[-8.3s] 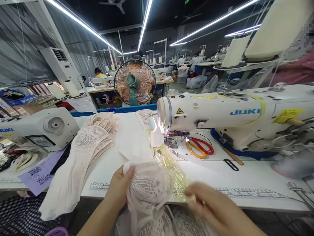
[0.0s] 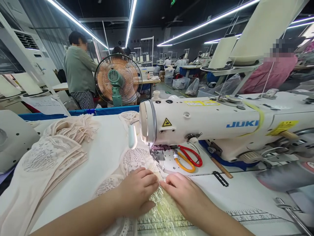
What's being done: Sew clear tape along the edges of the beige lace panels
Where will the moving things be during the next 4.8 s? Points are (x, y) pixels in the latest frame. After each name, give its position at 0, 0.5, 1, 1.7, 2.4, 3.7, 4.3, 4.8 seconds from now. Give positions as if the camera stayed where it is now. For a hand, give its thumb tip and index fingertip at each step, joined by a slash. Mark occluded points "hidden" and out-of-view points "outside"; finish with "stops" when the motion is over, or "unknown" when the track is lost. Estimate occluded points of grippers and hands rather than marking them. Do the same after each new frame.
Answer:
beige lace bra panel: (125, 176) (125, 173) (124, 165) (122, 169) (137, 183) (141, 181) (143, 180) (146, 178)
left hand: (155, 205)/(162, 188) (149, 179)/(158, 173) (146, 162)/(153, 161) (127, 174)/(137, 176) (152, 164)/(144, 166) (157, 172)/(149, 169) (156, 168)/(151, 162) (146, 166)/(150, 163)
right hand: (175, 192)/(161, 187) (171, 190)/(156, 170) (171, 190)/(155, 165) (170, 194)/(157, 177) (155, 199)/(147, 193) (161, 185)/(158, 190) (159, 179)/(158, 183) (158, 178)/(154, 167)

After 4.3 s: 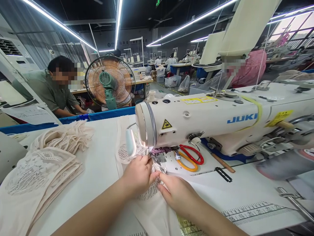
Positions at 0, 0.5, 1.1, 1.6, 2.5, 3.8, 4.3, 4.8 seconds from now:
beige lace bra panel: (146, 187) (148, 185) (149, 180) (147, 172) (144, 163) (152, 163) (146, 157) (142, 152)
left hand: (158, 172)/(153, 166) (148, 172)/(151, 167) (158, 200)/(147, 166) (152, 180)/(144, 158) (144, 164)/(142, 149) (143, 171)/(146, 159) (160, 201)/(162, 194) (151, 180)/(155, 179)
right hand: (163, 184)/(162, 189) (162, 183)/(156, 171) (165, 184)/(158, 180) (173, 186)/(157, 172) (176, 192)/(158, 177) (177, 221)/(164, 205) (177, 223)/(164, 202) (165, 208)/(158, 188)

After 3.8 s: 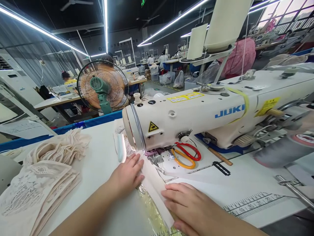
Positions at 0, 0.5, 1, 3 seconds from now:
beige lace bra panel: (145, 167) (138, 163) (134, 157) (124, 149)
left hand: (141, 175)/(143, 162) (159, 205)/(161, 197) (149, 183)/(153, 182) outside
right hand: (176, 224)/(163, 209) (176, 227)/(163, 206) (164, 212)/(156, 191) unknown

